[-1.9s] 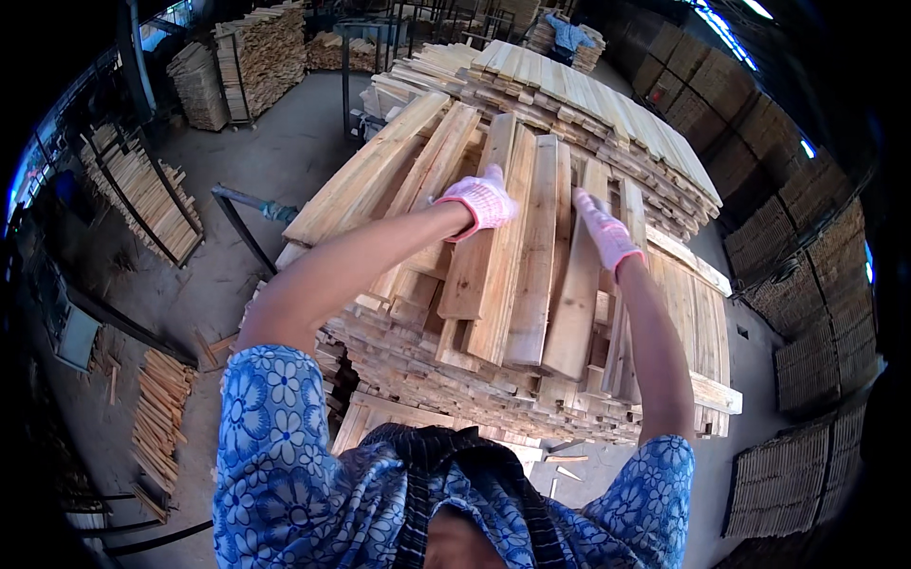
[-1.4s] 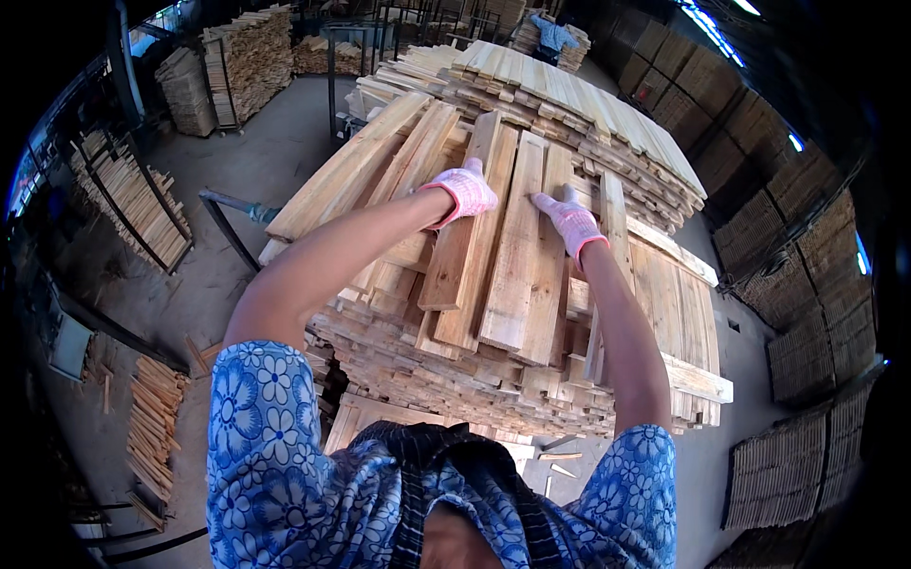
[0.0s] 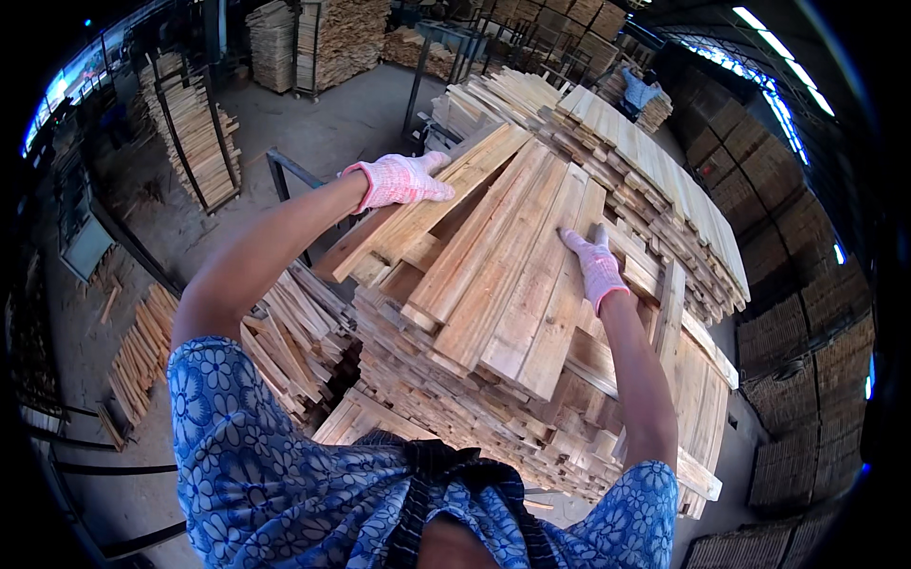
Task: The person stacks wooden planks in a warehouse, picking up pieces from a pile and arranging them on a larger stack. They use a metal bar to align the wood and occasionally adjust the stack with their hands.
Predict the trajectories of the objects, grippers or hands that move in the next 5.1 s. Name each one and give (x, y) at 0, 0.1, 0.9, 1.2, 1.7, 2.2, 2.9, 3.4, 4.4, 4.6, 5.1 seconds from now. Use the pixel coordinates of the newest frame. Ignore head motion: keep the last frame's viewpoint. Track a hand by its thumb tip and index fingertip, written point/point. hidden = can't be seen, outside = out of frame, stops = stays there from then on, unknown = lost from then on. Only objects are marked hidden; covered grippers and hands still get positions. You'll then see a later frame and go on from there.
knotty wooden plank: (568, 284) (557, 276) (551, 273) (551, 273) (551, 273) (551, 273) hidden hidden hidden hidden hidden
yellowish wooden plank: (434, 199) (434, 199) (466, 184) (466, 184) (439, 191) (438, 188) hidden hidden hidden hidden hidden
few narrow wooden planks: (669, 320) (669, 320) (674, 366) (631, 331) (563, 293) (613, 312) hidden hidden hidden hidden hidden
left hand: (451, 197)/(443, 163) (453, 201)/(441, 164) (616, 311)/(629, 278) (597, 254)/(602, 215) (472, 188)/(449, 169) (461, 338)/(468, 264) (524, 409)/(529, 361) (533, 399)/(540, 380) (323, 406)/(314, 412) (298, 398)/(288, 412) (305, 385)/(293, 406)
right hand: (562, 231)/(599, 227) (557, 224)/(596, 222) (658, 326)/(685, 303) (626, 269)/(639, 255) (578, 235)/(598, 217) (624, 256)/(630, 242) (585, 228)/(587, 208) (502, 130)/(490, 107) (359, 380)/(363, 377) (338, 373)/(345, 365) (328, 381)/(337, 369)

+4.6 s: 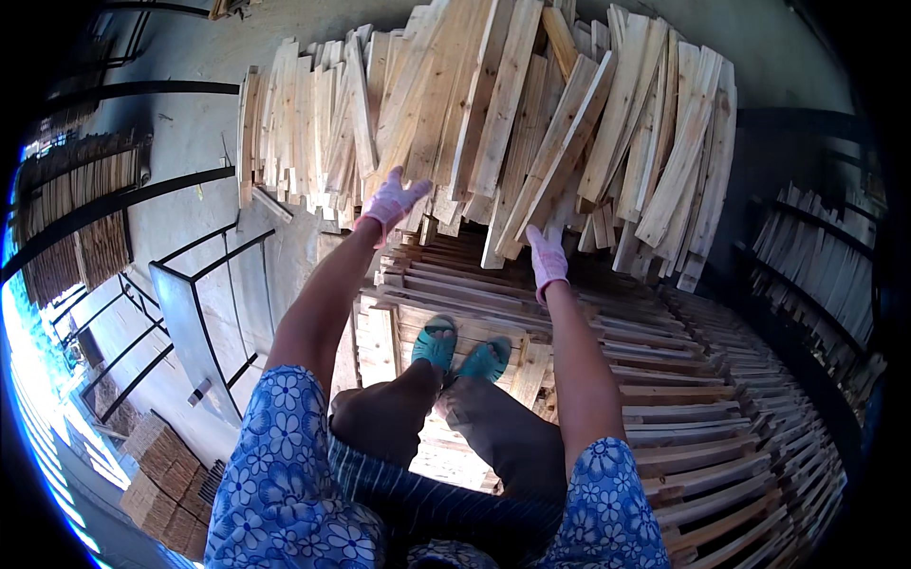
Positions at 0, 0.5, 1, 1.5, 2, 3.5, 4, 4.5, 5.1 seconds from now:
bundle of wooden planks: (491, 107) (498, 121) (496, 131) (526, 137) (515, 193) (425, 486) hidden hidden hidden
left hand: (431, 184)/(396, 171) (469, 175)/(417, 169) (441, 157)/(445, 161) (511, 166)/(514, 168) (486, 246)/(504, 251) (438, 348)/(437, 320) unknown
right hand: (528, 228)/(548, 225) (502, 213)/(535, 216) (502, 174)/(544, 172) (572, 167)/(560, 171) (560, 219)/(554, 207) (493, 361)/(527, 303) unknown

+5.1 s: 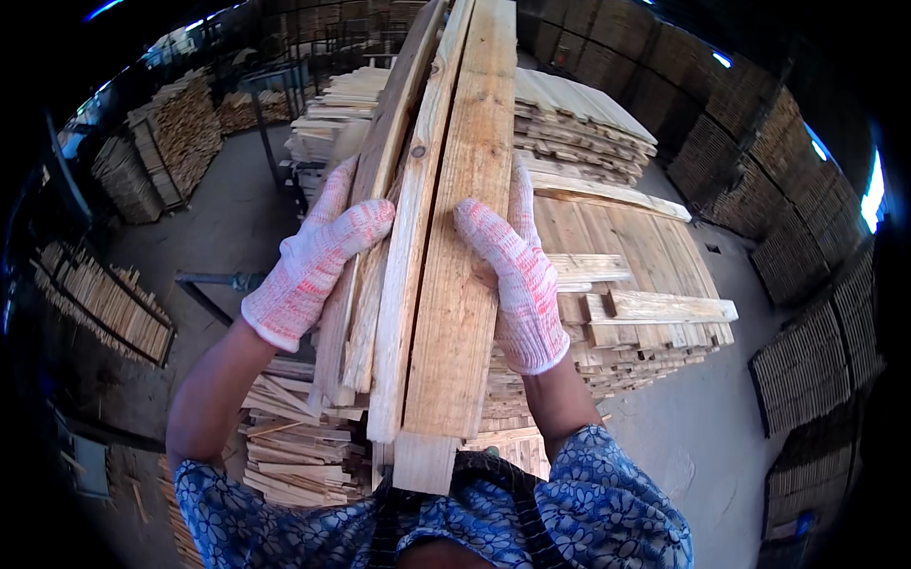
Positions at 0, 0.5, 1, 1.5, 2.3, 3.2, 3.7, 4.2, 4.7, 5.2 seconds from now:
bundle of wooden planks: (434, 220) (648, 250) (650, 258) (652, 244) (638, 265) (672, 271) (677, 277) (674, 265) (672, 258) (650, 256)
wide tan wooden plank: hidden (616, 240) (521, 226) (515, 247) (513, 238) stops
pair of pale wooden slats: hidden hidden hidden hidden hidden (621, 254) (650, 257) (598, 245) (564, 247) (574, 241)
left hand: (387, 203)/(380, 164) (629, 255)/(584, 234) (518, 260)/(492, 205) (531, 270)/(506, 223) (341, 185)/(315, 156) (622, 215)/(596, 173) (642, 226)/(617, 180) (597, 218)/(567, 187) (550, 207)/(536, 180) (523, 169)/(496, 142)
right hand: (470, 208)/(499, 158) (668, 235)/(671, 214) (677, 243)/(684, 220) (669, 206)/(665, 182) (563, 203)/(578, 174) (690, 245)/(694, 234) (694, 267)/(699, 240) (663, 242)/(668, 222) (678, 235)/(677, 203) (597, 212)/(601, 187)

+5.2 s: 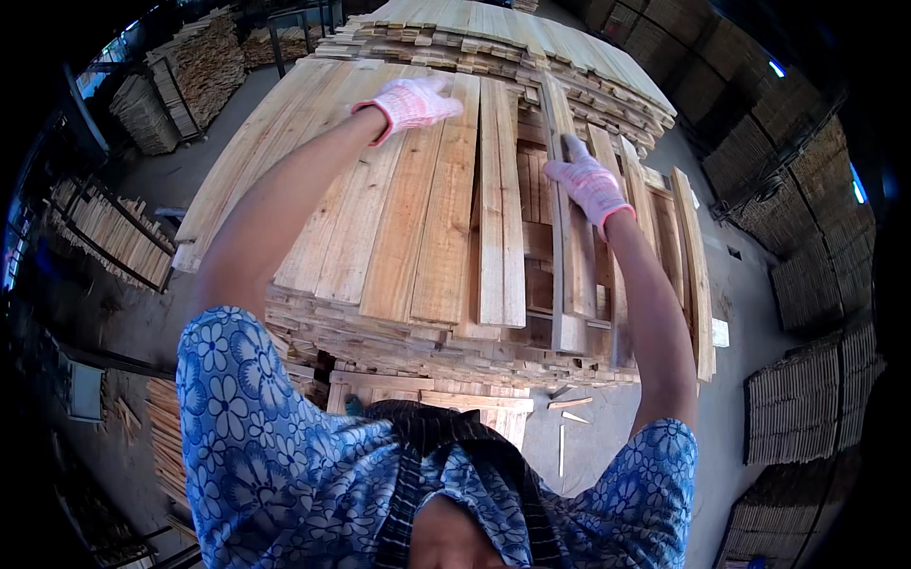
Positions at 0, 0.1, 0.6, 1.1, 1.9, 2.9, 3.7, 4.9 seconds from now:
bundle of wooden planks: (605, 235) (589, 223) (620, 231) (638, 250) (563, 229) (569, 220) hidden hidden
left hand: (461, 111)/(441, 81) (359, 104)/(349, 77) (262, 139)/(233, 136) (344, 133)/(342, 96) (454, 187)/(454, 148) (227, 151)/(224, 152) (278, 143)/(273, 142) (297, 410)/(306, 415)
right hand: (548, 170)/(565, 142) (530, 180)/(551, 149) (499, 165)/(523, 152) (618, 216)/(640, 199) (519, 177)/(543, 166) (561, 164)/(572, 154) (614, 174)/(618, 164) (294, 355)/(296, 351)

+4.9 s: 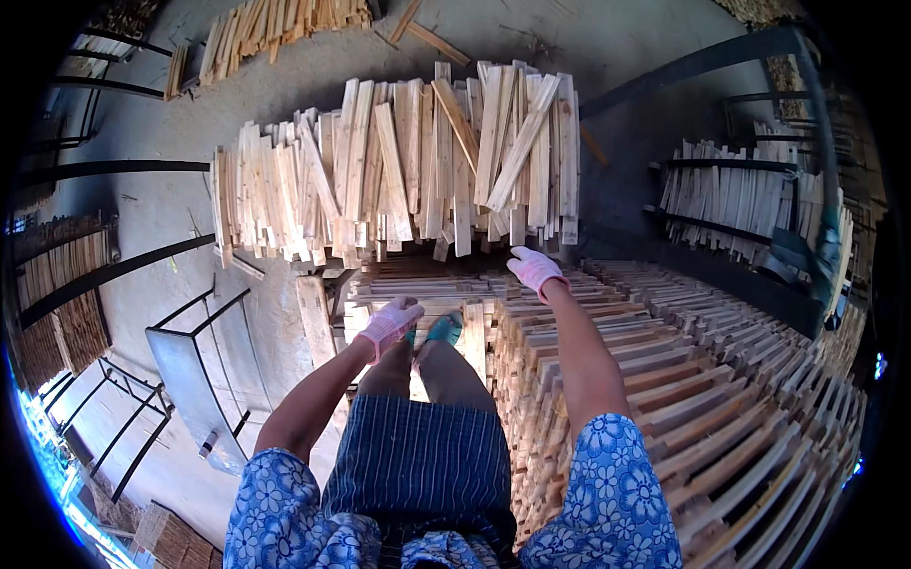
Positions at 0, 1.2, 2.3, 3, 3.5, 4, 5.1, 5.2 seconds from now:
bundle of pale wooden planks: (520, 149) (534, 174) (500, 185) (489, 198) (420, 261) (412, 260) hidden hidden
left hand: (424, 308)/(417, 305) (540, 205)/(501, 191) (465, 214)/(441, 195) (470, 213)/(455, 216) (404, 280)/(396, 298) (399, 265)/(407, 274) unknown
right hand: (510, 261)/(512, 251) (563, 189)/(575, 202) (511, 213)/(490, 211) (510, 213)/(491, 215) (464, 269)/(435, 275) (438, 264)/(437, 264) unknown

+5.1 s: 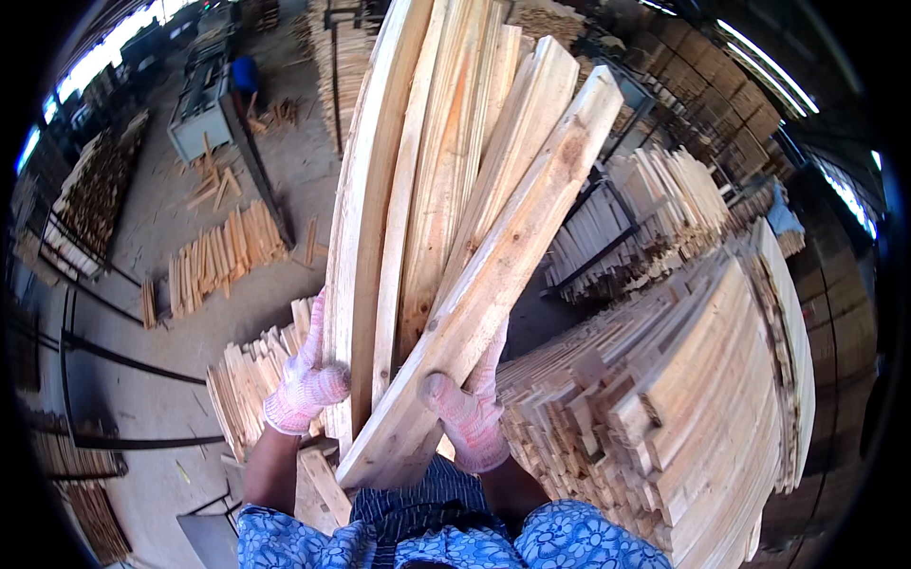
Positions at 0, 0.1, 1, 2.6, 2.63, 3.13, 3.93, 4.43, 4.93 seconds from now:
bundle of pale wooden planks: (441, 242) (503, 240) (738, 512) (725, 537) (726, 536) (736, 524) stops
wide yellowish wooden plank: hidden hidden (741, 498) (691, 459) (692, 457) (703, 447) (713, 468) (707, 425) (699, 411)
bunch of thin wooden planks: hidden hidden (741, 542) outside outside (734, 568) (751, 543) (730, 506) outside
left hand: (351, 369)/(309, 306) (367, 366)/(332, 275) (721, 544)/(699, 517) (745, 445)/(735, 385) (746, 445)/(734, 385) (749, 445)/(732, 381) (751, 474)/(748, 405) (745, 439)/(752, 376) (741, 429)/(736, 358)
right hand: (426, 381)/(497, 292) (463, 396)/(550, 304) (772, 519)/(755, 510) (729, 568)/(750, 546) (724, 567)/(749, 544) outside/(754, 550) (765, 533)/(776, 512) (739, 491)/(769, 451) outside/(742, 561)

